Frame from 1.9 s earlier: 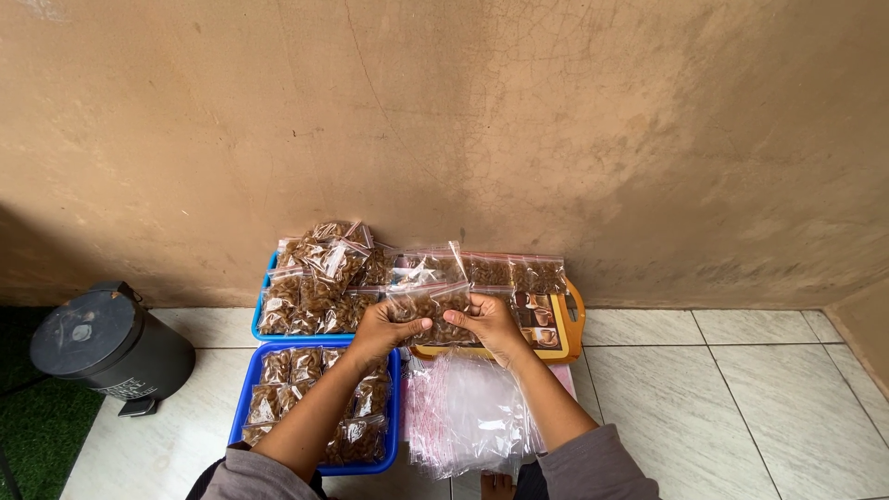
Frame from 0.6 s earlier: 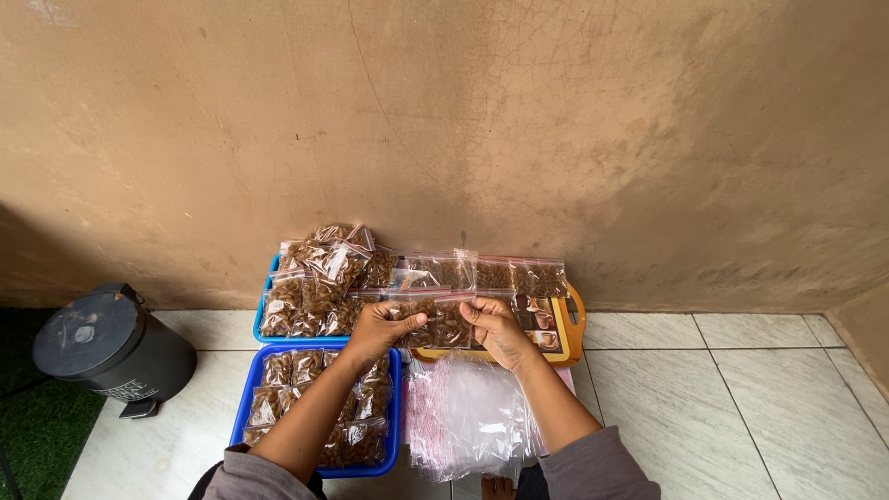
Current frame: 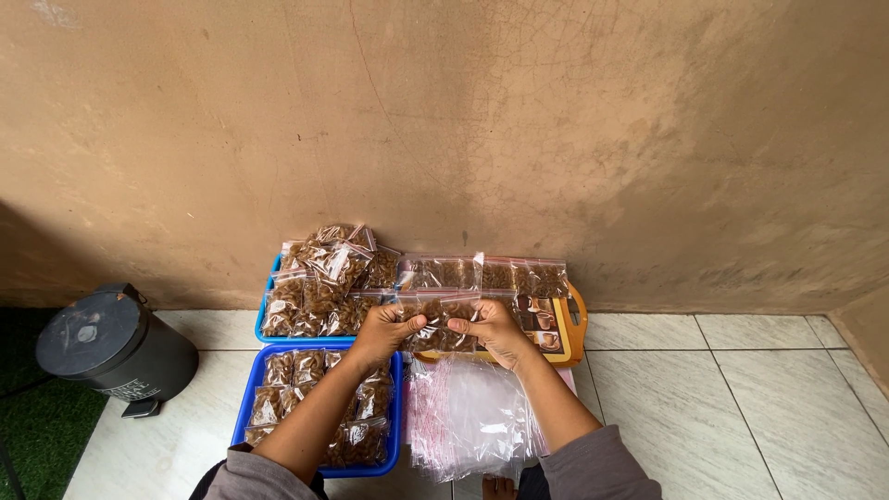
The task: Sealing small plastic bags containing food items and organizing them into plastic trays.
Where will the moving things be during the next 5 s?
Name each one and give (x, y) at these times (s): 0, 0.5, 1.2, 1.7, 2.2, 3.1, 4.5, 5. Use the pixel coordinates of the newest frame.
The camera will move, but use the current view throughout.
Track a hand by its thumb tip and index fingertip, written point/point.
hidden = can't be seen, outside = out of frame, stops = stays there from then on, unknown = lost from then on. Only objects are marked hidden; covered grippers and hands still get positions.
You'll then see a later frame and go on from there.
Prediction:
left hand: (423, 317)/(424, 311) (413, 305)/(426, 309) (416, 313)/(420, 302) (415, 311)/(420, 301) (409, 302)/(423, 292) (402, 302)/(411, 289) (407, 307)/(389, 297) (404, 304)/(397, 274)
right hand: (451, 322)/(450, 309) (467, 303)/(456, 302) (468, 312)/(457, 305) (468, 310)/(458, 299) (475, 306)/(464, 290) (485, 307)/(485, 311) (468, 313)/(468, 277) (465, 313)/(460, 315)

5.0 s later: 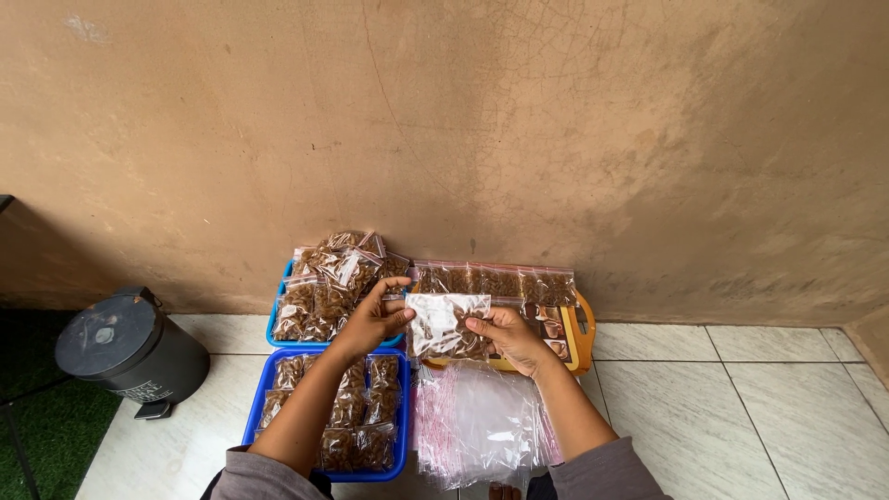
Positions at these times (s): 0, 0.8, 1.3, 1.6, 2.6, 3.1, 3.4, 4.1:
clear zip bag filled with brown food: (449, 326) (433, 309) (438, 310) (442, 304) (448, 328) stops
left hand: (413, 311)/(407, 282) (445, 338)/(450, 339) (430, 329)/(427, 331) (440, 333)/(442, 324) (438, 335)/(434, 330) (432, 316)/(431, 325) stops
right hand: (474, 321)/(469, 323) (473, 304)/(457, 303) (462, 310)/(454, 311) (458, 316)/(460, 301) (463, 341)/(466, 327) (465, 324)/(463, 326) (468, 319)/(466, 322) (470, 314)/(465, 318)

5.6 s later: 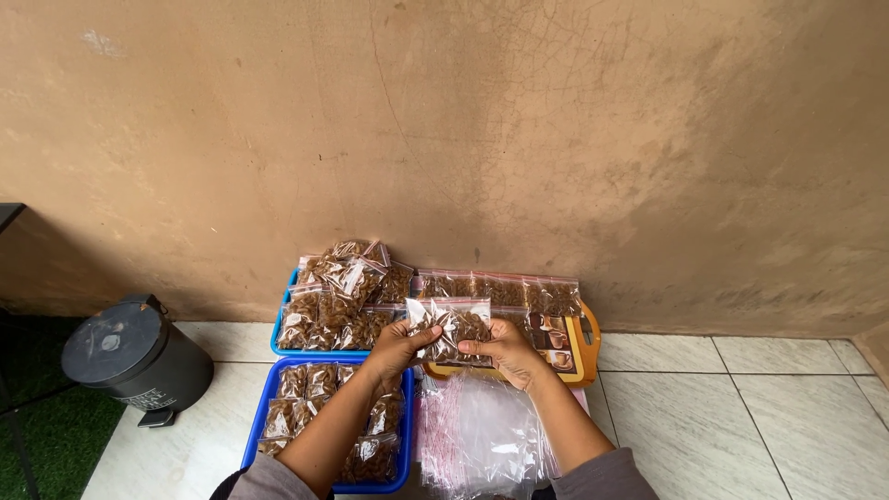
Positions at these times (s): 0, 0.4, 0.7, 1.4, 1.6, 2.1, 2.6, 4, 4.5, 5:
left hand: (437, 331)/(433, 331) (434, 325)/(433, 334) (436, 328)/(437, 328) (443, 352)/(436, 327) (442, 350)/(435, 324) (440, 336)/(434, 330) (439, 336)/(434, 331) (442, 339)/(437, 331) (442, 337)/(436, 329) (436, 334)/(434, 330)
right hand: (461, 349)/(465, 333) (465, 345)/(470, 332) (465, 348)/(468, 337) (462, 349)/(469, 335) (460, 351)/(468, 335) (469, 331)/(468, 332) (468, 328)/(464, 332) (475, 323)/(471, 323) (467, 334)/(466, 332) (462, 333)/(463, 328)

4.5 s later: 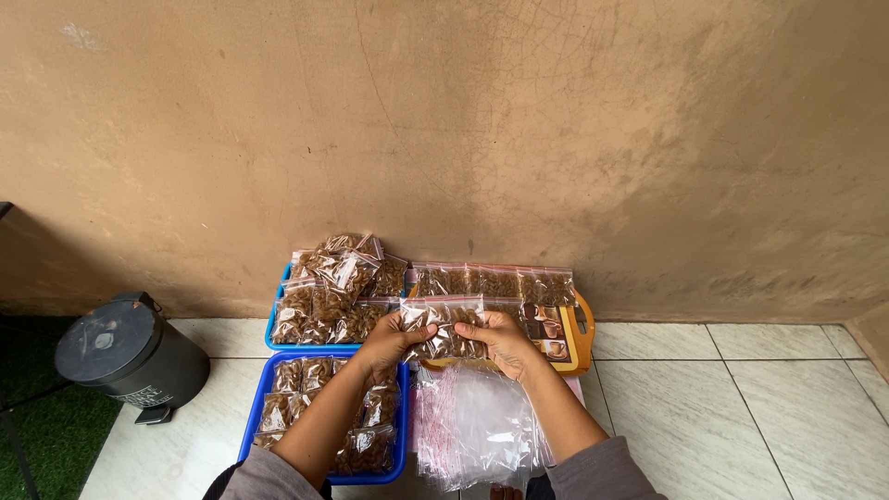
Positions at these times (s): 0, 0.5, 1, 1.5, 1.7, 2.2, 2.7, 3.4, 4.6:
clear zip bag filled with brown food: (443, 328) (442, 327) (444, 326) (444, 327) (444, 330) (445, 327) (446, 328) (497, 300) (543, 318)
left hand: (434, 328)/(429, 320) (429, 324)/(426, 321) (437, 350)/(432, 321) (430, 324)/(428, 320) (434, 326)/(430, 323) (431, 325)/(429, 323) (432, 321)/(431, 321) (476, 300)/(470, 288) (531, 321)/(520, 314)
right hand: (459, 324)/(459, 322) (454, 323)/(456, 318) (454, 338)/(460, 326) (458, 324)/(459, 324) (460, 321)/(459, 321) (462, 319)/(462, 318) (467, 320)/(463, 317) (521, 293)/(517, 289) (562, 315)/(567, 310)

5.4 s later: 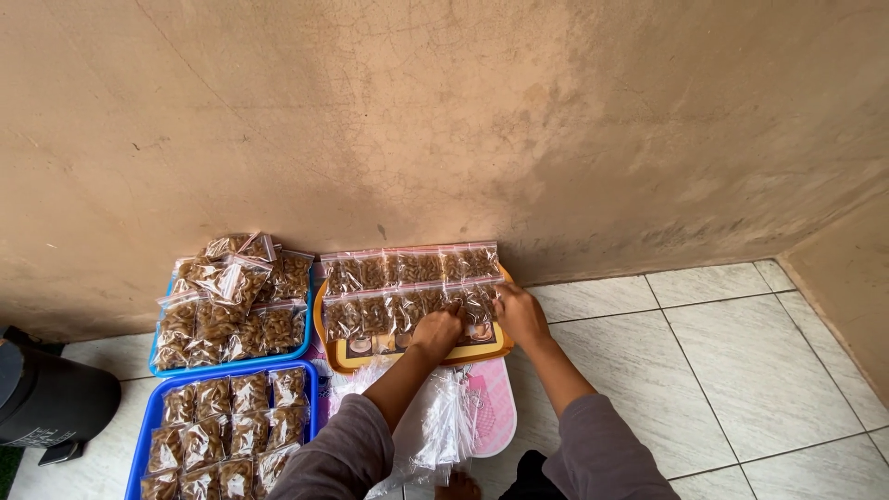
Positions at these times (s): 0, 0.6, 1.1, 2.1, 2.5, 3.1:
empty clear zip bag: hidden hidden (399, 425) (393, 402) (358, 355) (326, 329)
left hand: (446, 332)/(446, 332) (391, 345)/(391, 346) (305, 415)/(311, 397) (289, 416)/(296, 402) (306, 395)/(305, 370) (281, 333)/(285, 332)
right hand: (493, 301)/(492, 288) (494, 333)/(488, 308) (426, 403)/(418, 379) (420, 393)/(417, 372) (409, 353)/(403, 349) (347, 342)/(349, 328)

